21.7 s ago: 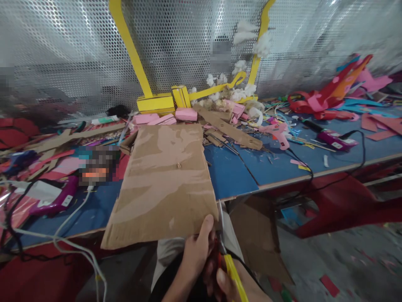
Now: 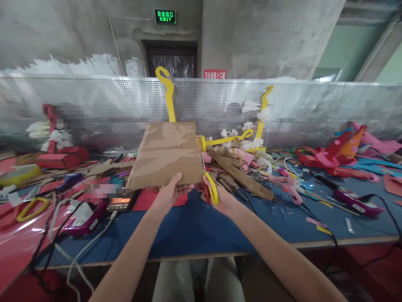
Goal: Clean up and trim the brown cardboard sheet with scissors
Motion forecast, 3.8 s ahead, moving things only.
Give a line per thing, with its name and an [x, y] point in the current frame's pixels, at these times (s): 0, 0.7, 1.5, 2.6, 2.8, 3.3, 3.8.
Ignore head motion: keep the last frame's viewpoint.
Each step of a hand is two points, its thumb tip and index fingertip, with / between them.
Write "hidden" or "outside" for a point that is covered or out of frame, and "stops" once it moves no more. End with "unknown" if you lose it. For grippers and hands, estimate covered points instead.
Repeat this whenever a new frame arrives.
brown cardboard sheet: [168, 154] [165, 149] [165, 147] [171, 152] [177, 156] stops
scissors with yellow and red handles: [208, 182] [199, 180] [198, 181] [201, 187] [205, 188] stops
left hand: [184, 175]/[186, 175] [177, 172]/[178, 171] [175, 169]/[176, 164] [171, 173]/[169, 167] [174, 175]/[173, 169] [176, 175]/[173, 168] [175, 175]/[174, 171]
right hand: [203, 177]/[202, 180] [196, 187]/[193, 182] [194, 186]/[192, 188] [196, 183]/[194, 183] [199, 185]/[198, 180] [197, 186]/[199, 183] [196, 186]/[199, 179]

